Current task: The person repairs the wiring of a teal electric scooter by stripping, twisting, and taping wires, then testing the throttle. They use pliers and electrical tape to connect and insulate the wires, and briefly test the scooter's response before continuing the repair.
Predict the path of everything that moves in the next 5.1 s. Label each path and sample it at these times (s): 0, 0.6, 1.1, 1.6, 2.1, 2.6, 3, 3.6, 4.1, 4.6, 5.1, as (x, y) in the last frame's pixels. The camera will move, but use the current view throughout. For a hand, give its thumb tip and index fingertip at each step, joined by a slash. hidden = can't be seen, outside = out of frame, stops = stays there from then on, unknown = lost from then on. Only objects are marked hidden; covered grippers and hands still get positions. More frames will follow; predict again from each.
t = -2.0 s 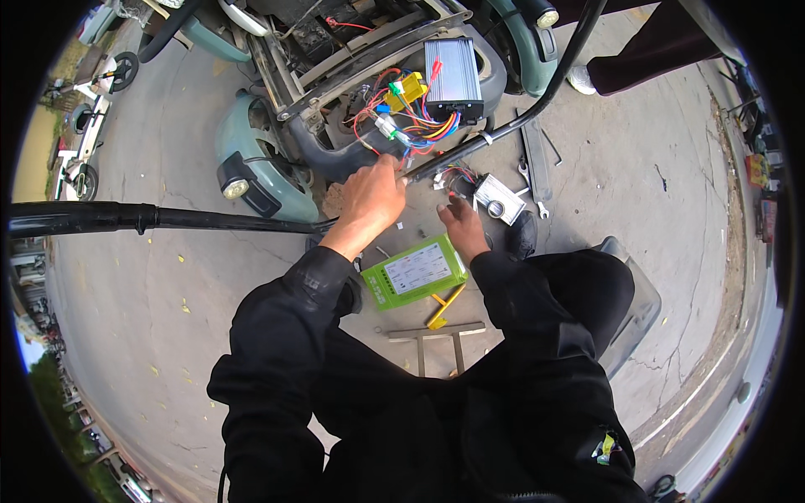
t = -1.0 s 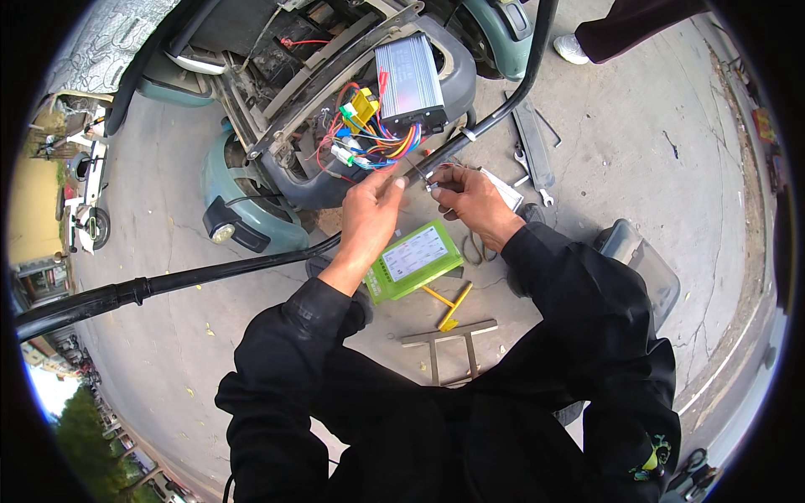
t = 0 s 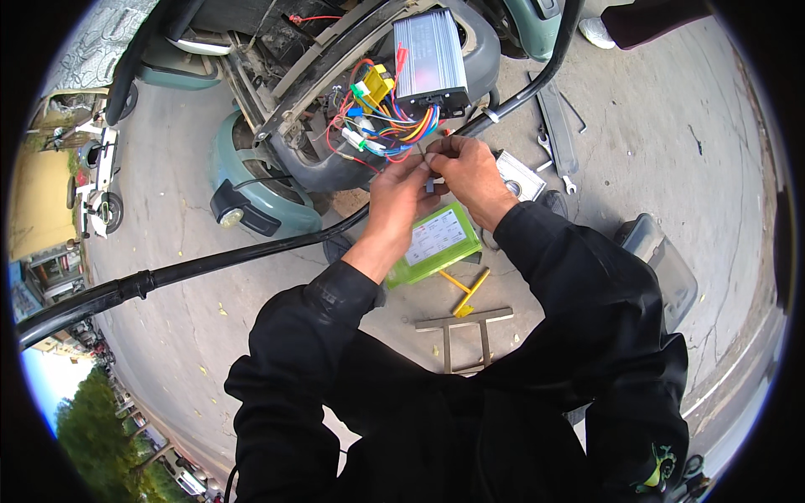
large ribbed controller with colorful wires: (428, 65) (429, 64) (430, 64) (416, 57) (406, 50) (408, 55) (415, 57) (416, 76) (425, 75) (427, 74) (419, 66)
left hand: (427, 164)/(431, 158) (411, 154)/(403, 130) (402, 152)/(397, 135) (383, 130)/(376, 110) (372, 113)/(362, 97) (371, 112)/(360, 95) (363, 115)/(359, 109) (398, 137)/(392, 118) (391, 131)/(384, 120) stops
right hand: (430, 152)/(428, 150) (419, 143)/(410, 137) (421, 148)/(418, 145) (420, 137)/(411, 134) (406, 120)/(403, 115) (386, 120)/(377, 117) (390, 123)/(381, 117) (399, 122)/(391, 118) (406, 122)/(399, 118) (407, 125)/(399, 122) (399, 127)/(392, 126)

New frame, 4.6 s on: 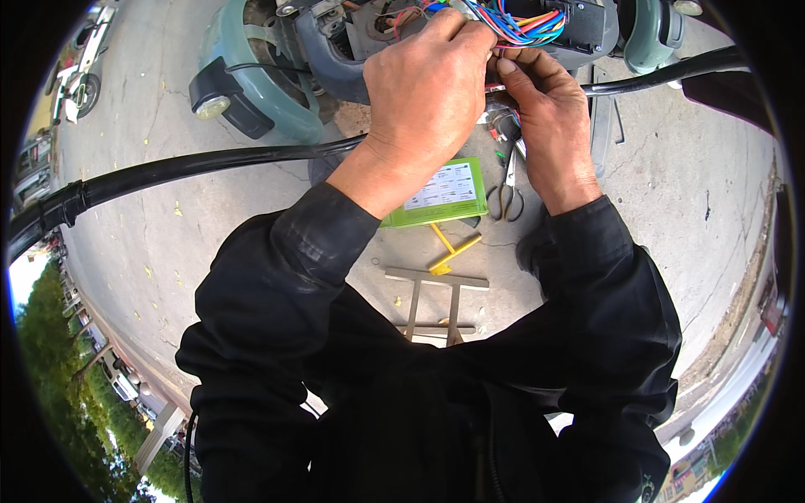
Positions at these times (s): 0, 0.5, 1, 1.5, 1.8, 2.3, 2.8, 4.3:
large ribbed controller with colorful wires: (553, 21) (548, 8) (542, 25) (512, 21) (512, 23) (542, 15) (542, 10) (538, 5)
left hand: (487, 55)/(485, 43) (478, 59)/(477, 45) (483, 52)/(482, 36) (479, 47)/(477, 37) (477, 48)/(475, 37) (480, 47)/(473, 33) (486, 61)/(486, 46) (469, 47)/(458, 43)
right hand: (501, 61)/(491, 54) (490, 59)/(480, 54) (491, 55)/(479, 46) (484, 55)/(476, 43) (486, 52)/(478, 43) (484, 53)/(476, 49) (502, 58)/(486, 60) (469, 56)/(468, 71)

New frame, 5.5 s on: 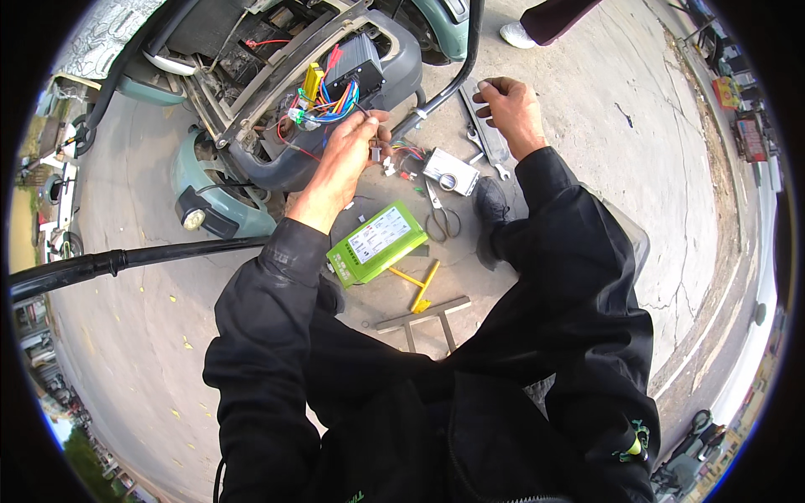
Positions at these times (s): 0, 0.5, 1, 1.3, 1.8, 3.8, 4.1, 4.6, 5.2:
large ribbed controller with colorful wires: (351, 69) (353, 67) (360, 69) (365, 61) (363, 58) (352, 63) (350, 64) (347, 65) (358, 62)
small silver controller with plug harness: (450, 172) (450, 172) (450, 172) (450, 173) (452, 168) (460, 192) (418, 191) (402, 172) (402, 179)
left hand: (373, 119)/(388, 118) (365, 118)/(380, 129) (352, 170)/(359, 152) (362, 171)/(374, 154) (379, 162)/(389, 153) (377, 138)/(387, 128) (380, 138)/(386, 126) (386, 145)/(390, 131) (372, 143)/(371, 127)
right hand: (482, 85)/(478, 92) (438, 237)/(442, 231) (386, 180)/(385, 179) (393, 173)/(392, 169) (404, 164)/(404, 159) (446, 154)/(446, 151) (413, 154)/(416, 147) (402, 160)/(402, 153) (399, 168)/(391, 146)

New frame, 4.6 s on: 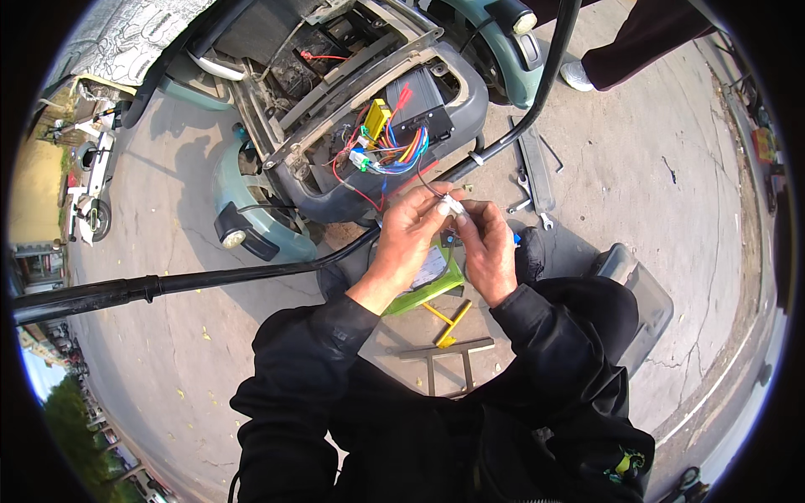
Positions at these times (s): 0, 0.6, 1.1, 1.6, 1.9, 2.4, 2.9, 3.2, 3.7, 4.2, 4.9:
small silver controller with plug harness: (459, 241) (487, 263) (511, 283) hidden hidden hidden (456, 259) (441, 257) (446, 324) (440, 343) (445, 330)
left hand: (445, 205)/(451, 188) (432, 202)/(431, 181) (429, 202)/(430, 179) (426, 194)/(435, 178) (426, 192)/(437, 179) (430, 198)/(439, 184) (412, 189)/(435, 179) (407, 189)/(431, 180) (430, 240)/(445, 239) (441, 265)/(445, 261) (425, 246)/(426, 243)
right hand: (458, 219)/(459, 211) (455, 230)/(450, 204) (444, 227)/(438, 199) (452, 219)/(449, 201) (457, 213)/(452, 199) (453, 213)/(452, 197) (436, 213)/(437, 200) (430, 207)/(432, 192) (450, 197)/(445, 188) (454, 201)/(449, 191) (448, 233)/(440, 223)

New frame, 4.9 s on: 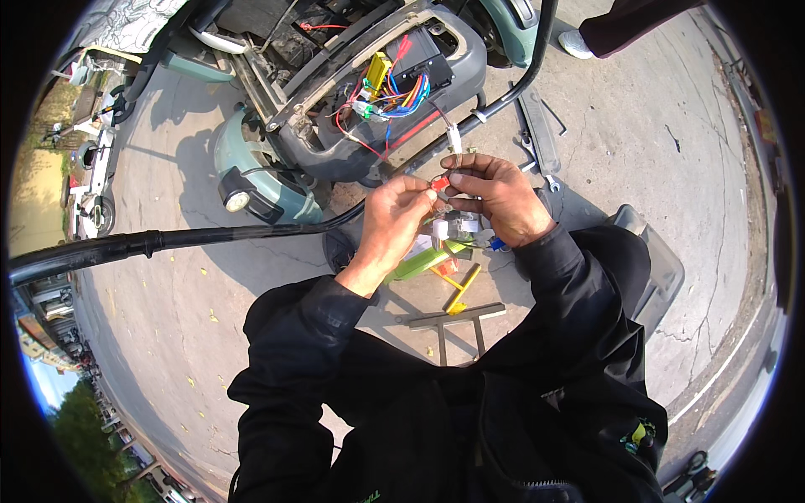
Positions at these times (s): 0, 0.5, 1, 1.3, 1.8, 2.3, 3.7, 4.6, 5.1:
small silver controller with plug harness: (458, 229) (450, 220) (443, 233) (454, 231) (470, 225) (457, 214) (463, 205) (458, 214) (446, 226)
left hand: (431, 193)/(432, 190) (440, 194)/(434, 192) (440, 194)/(436, 186) (444, 197)/(442, 183) (454, 197)/(448, 178) (451, 175)/(446, 172) (449, 175)/(460, 181) (434, 199)/(439, 195) (426, 214)/(431, 204)
right hand: (454, 175)/(445, 168) (452, 186)/(456, 174) (450, 184)/(453, 169) (461, 174)/(455, 168) (466, 166)/(463, 161) (466, 174)/(462, 165) (465, 168)/(459, 161) (483, 228)/(490, 227) (495, 241)/(497, 235)

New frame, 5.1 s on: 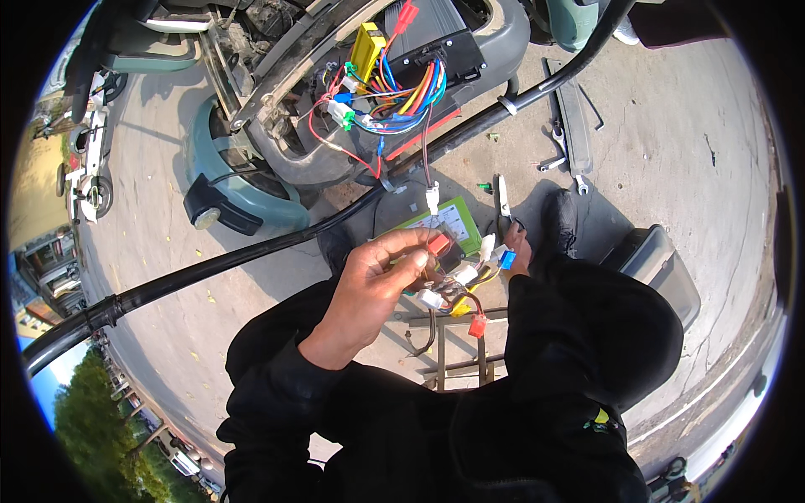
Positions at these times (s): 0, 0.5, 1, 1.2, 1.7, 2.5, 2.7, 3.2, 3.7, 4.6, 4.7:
small silver controller with plug harness: (453, 270) (453, 273) (442, 270) (436, 264) (432, 264) (436, 265) (439, 272) (459, 312) (458, 366) (400, 347) (400, 347)
large metal scissors: (506, 214) (503, 210) (546, 185) (538, 241) (498, 268) (488, 256) (522, 214) (503, 172) (550, 182) (532, 193) (562, 189)
left hand: (427, 255)/(436, 235) (428, 259)/(442, 245) (423, 237)/(436, 225) (421, 231)/(434, 219) (416, 230)/(429, 222) (415, 233)/(429, 227) (421, 239)/(429, 231) (447, 289)/(449, 280) (481, 353)/(487, 345) (471, 233)/(490, 206) (474, 229)/(487, 212)
right hand: (509, 238)/(512, 231) (507, 227)/(511, 223) (525, 192)/(533, 185) (532, 300)/(519, 249) (478, 298)/(506, 281) (479, 277)/(507, 264) (486, 233)/(502, 225) (481, 204)/(499, 180) (515, 216)/(529, 188) (492, 236)/(506, 192) (515, 230)/(532, 189)

